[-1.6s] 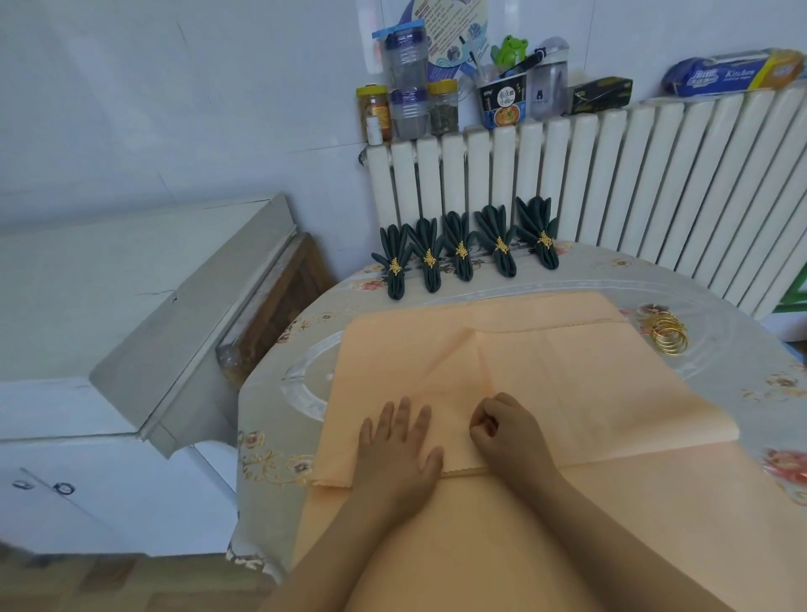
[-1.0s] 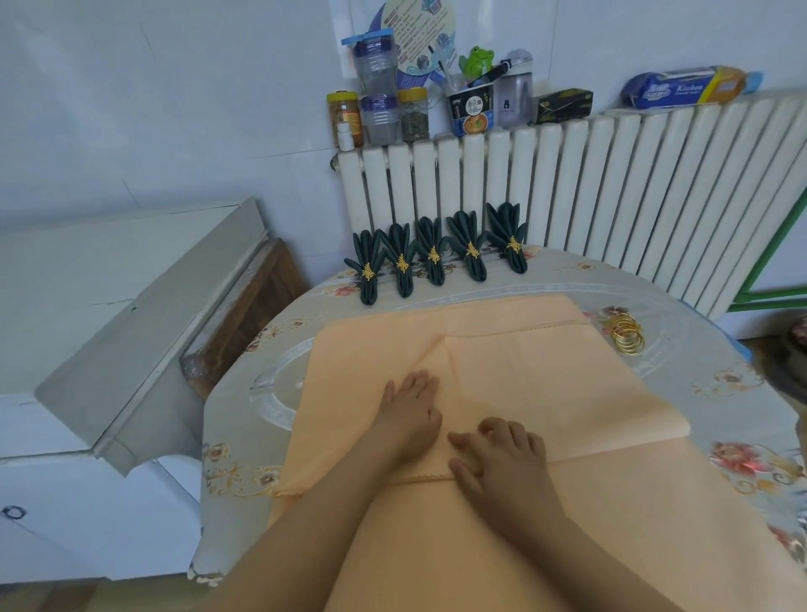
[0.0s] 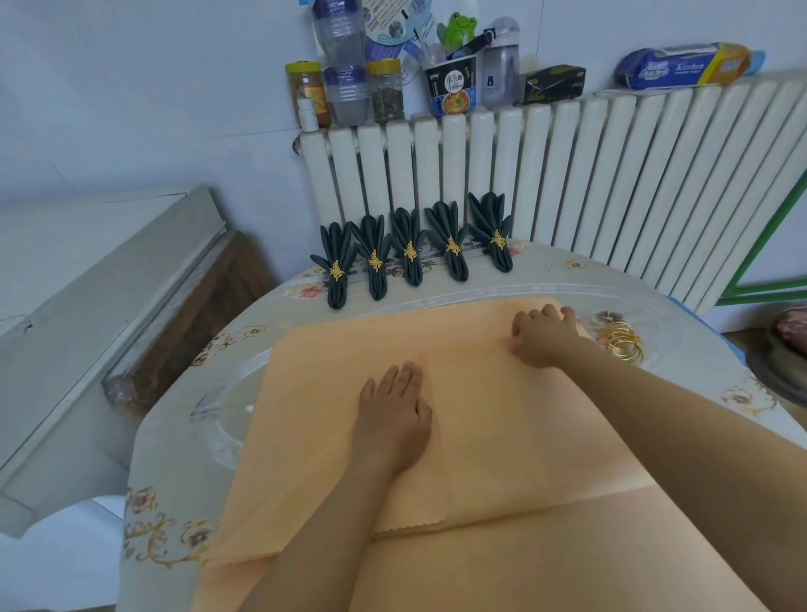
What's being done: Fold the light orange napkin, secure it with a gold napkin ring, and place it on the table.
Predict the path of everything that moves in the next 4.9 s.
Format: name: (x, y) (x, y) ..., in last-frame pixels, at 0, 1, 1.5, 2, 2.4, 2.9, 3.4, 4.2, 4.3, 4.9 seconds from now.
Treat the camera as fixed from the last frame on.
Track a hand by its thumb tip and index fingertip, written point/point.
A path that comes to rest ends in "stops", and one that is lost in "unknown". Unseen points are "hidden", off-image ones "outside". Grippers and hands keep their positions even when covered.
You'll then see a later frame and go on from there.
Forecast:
light orange napkin: (451, 429) (444, 444) (446, 449) (445, 450) (446, 444) (437, 461) (437, 431) (445, 429) (445, 431) (451, 436)
left hand: (419, 392)/(415, 358) (448, 400)/(435, 360) (452, 411)/(441, 376) (452, 412)/(439, 376) (423, 411)/(425, 399) (346, 527)/(341, 518) (397, 408)/(409, 396) (397, 365)/(403, 344) (402, 364)/(413, 348) (442, 486)/(452, 468)
right hand: (516, 339)/(517, 327) (457, 468)/(457, 476) (449, 506)/(444, 493) (439, 527)/(432, 504) (436, 532)/(438, 525) (431, 521)/(442, 528) (423, 510)/(426, 481) (433, 481)/(433, 490) (433, 485)/(433, 493) (462, 536)/(448, 522)

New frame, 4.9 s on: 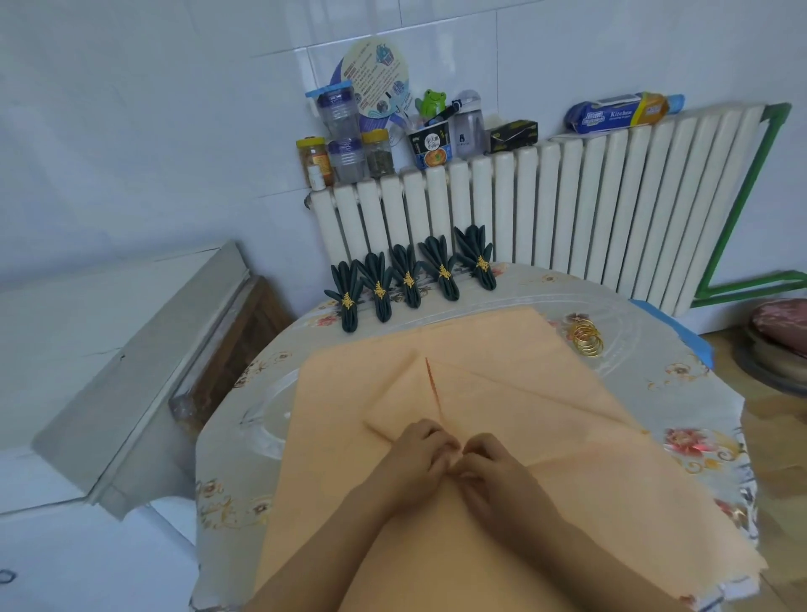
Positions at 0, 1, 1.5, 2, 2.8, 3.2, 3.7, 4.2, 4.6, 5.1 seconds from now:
light orange napkin: (451, 414) (455, 421) (454, 426) (447, 420) (442, 419) (439, 433) (447, 464) stops
left hand: (448, 453)/(456, 444) (469, 464)/(469, 465) (471, 465)/(466, 439) (465, 462)/(464, 462) (437, 450)/(458, 438) (451, 463)/(464, 453) (495, 510)/(485, 468) (425, 467)/(400, 485) (425, 456)/(409, 459) (429, 444)/(415, 444)
right hand: (464, 484)/(454, 477) (572, 483)/(562, 467) (470, 392)/(459, 395) (473, 390)/(463, 374) (448, 495)/(456, 478) (500, 498)/(505, 503) (519, 518)/(520, 515) (504, 476)/(505, 476) (507, 482)/(506, 484) (503, 469)/(487, 465)

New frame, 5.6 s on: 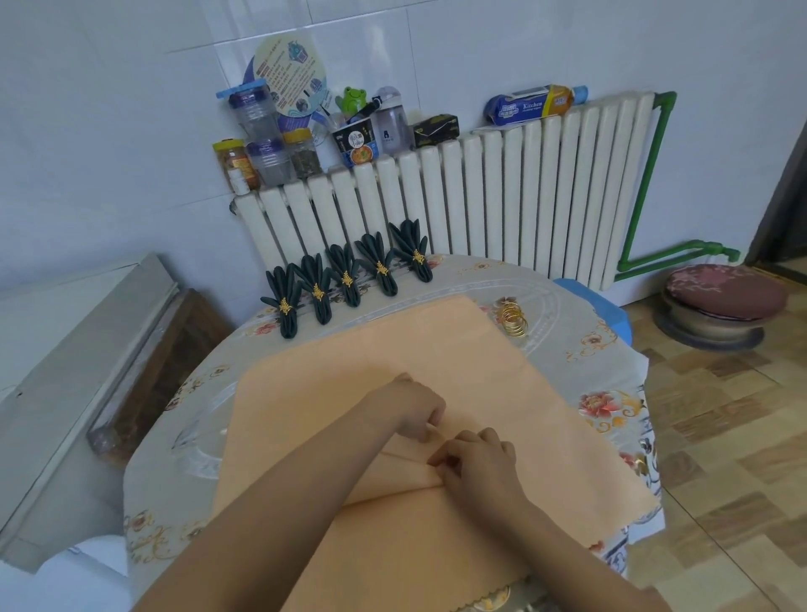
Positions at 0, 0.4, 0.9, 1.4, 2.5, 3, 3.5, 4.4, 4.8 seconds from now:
light orange napkin: (397, 454) (398, 465) (390, 472) (390, 478) (392, 474) (366, 525) (369, 529) (388, 528) (387, 535)
left hand: (428, 426)/(432, 417) (407, 445)/(409, 436) (398, 470)/(405, 454) (400, 473)/(398, 456) (387, 468)/(380, 462) (382, 545)/(379, 532) (361, 546)/(332, 514) (373, 538)/(391, 482) (384, 547)/(391, 494)
right hand: (439, 452)/(426, 448) (449, 473)/(446, 465) (460, 502)/(457, 493) (446, 475)/(457, 490) (427, 466)/(431, 453) (439, 521)/(444, 517) (430, 527)/(433, 507) (423, 520)/(419, 524) (420, 518)/(428, 520)

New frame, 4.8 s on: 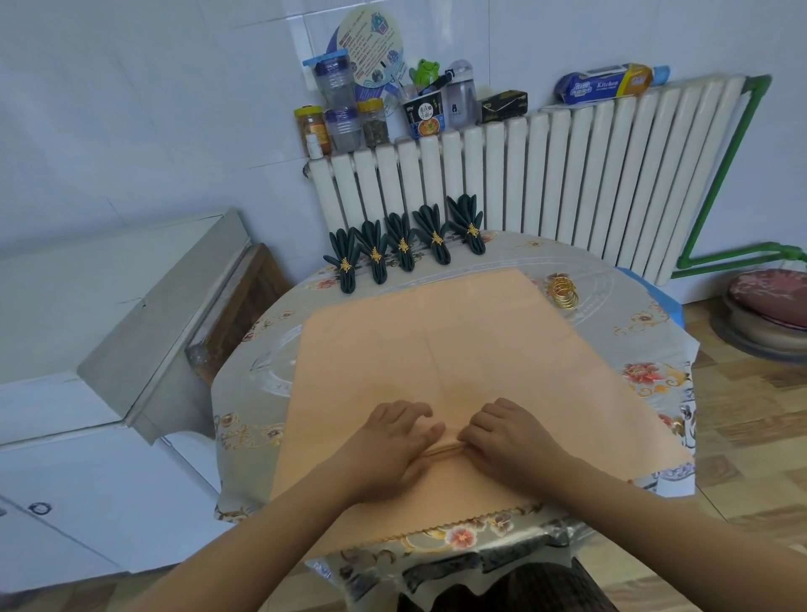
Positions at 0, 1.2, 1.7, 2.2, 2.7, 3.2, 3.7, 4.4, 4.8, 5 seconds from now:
light orange napkin: (435, 450) (478, 318) (472, 316) (467, 354) (456, 378) (458, 408) (464, 420) (470, 317) (502, 255) (509, 247)
gold napkin ring: hidden (566, 298) (572, 304) (520, 351) (486, 378) (470, 418) (466, 423) (472, 321) (504, 256) (511, 247)
left hand: (434, 457)/(439, 421) (469, 299)/(477, 302) (462, 299)/(471, 303) (462, 337)/(476, 338) (470, 370)/(481, 368) (432, 387)/(447, 369) (450, 396)/(452, 409) (451, 304)/(454, 307) (485, 245)/(489, 245) (494, 236)/(495, 240)
right hand: (466, 440)/(472, 445) (554, 296)/(587, 285) (551, 304)/(571, 291) (514, 373)/(520, 346) (482, 405)/(490, 371) (457, 402)/(480, 403) (464, 400)/(472, 412) (485, 295)/(484, 305) (512, 235)/(511, 243) (518, 226)/(519, 237)

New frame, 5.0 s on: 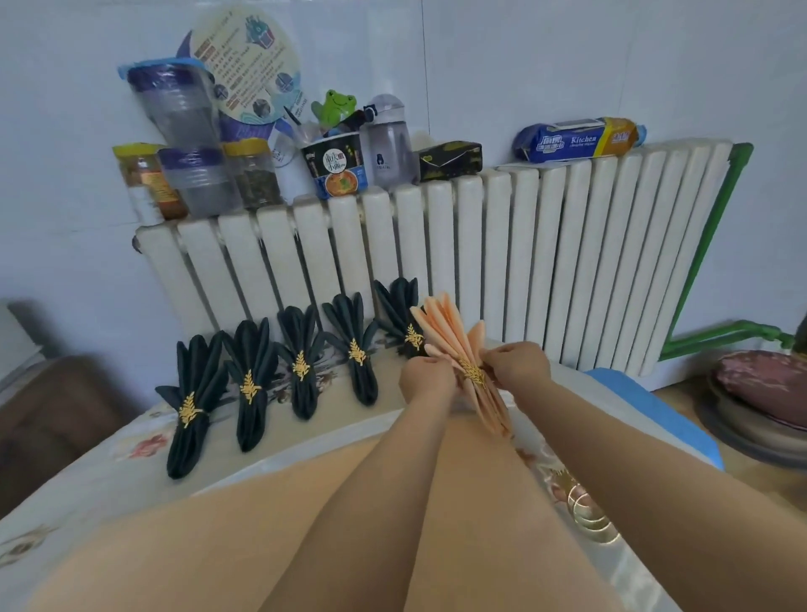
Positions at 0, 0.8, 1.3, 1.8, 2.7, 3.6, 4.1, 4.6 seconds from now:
light orange napkin: (441, 543) (441, 543) (441, 543) (380, 577) (397, 604) (375, 608) outside (413, 606)
left hand: (446, 359)/(448, 366) (441, 387)/(445, 391) outside unknown
right hand: (483, 350)/(485, 364) (472, 390)/(470, 386) outside unknown

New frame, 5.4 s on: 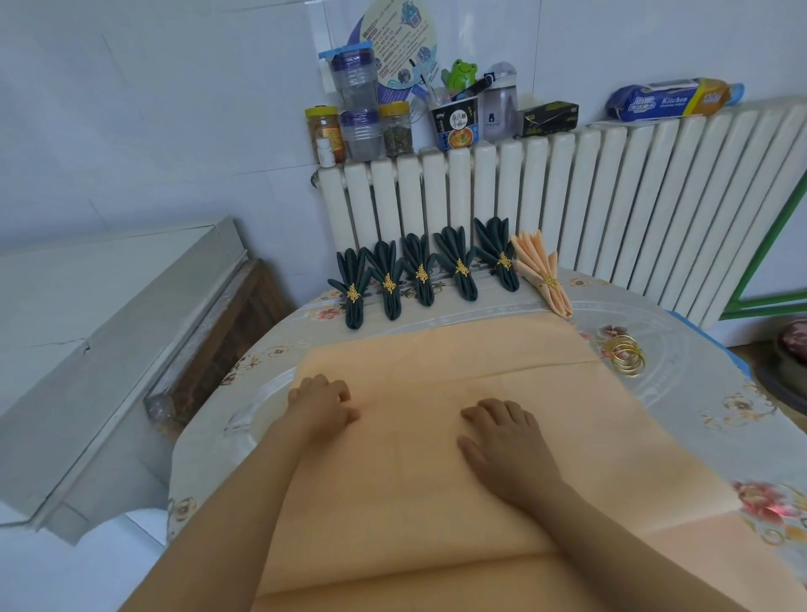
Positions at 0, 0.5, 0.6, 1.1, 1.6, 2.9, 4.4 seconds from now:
light orange napkin: (454, 461) (444, 463) (442, 466) (466, 461) (464, 461) (480, 463) (478, 480)
left hand: (356, 407)/(347, 396) (346, 426)/(354, 403) (378, 444)/(381, 419) (361, 479)/(369, 447) (380, 511)/(380, 458) (441, 420)/(437, 385) (472, 433)/(456, 388)
right hand: (462, 437)/(466, 423) (450, 432)/(438, 414) (425, 432)/(407, 419) (442, 489)/(434, 485) (449, 530)/(445, 517) (553, 380)/(537, 360) (513, 533)/(500, 521)

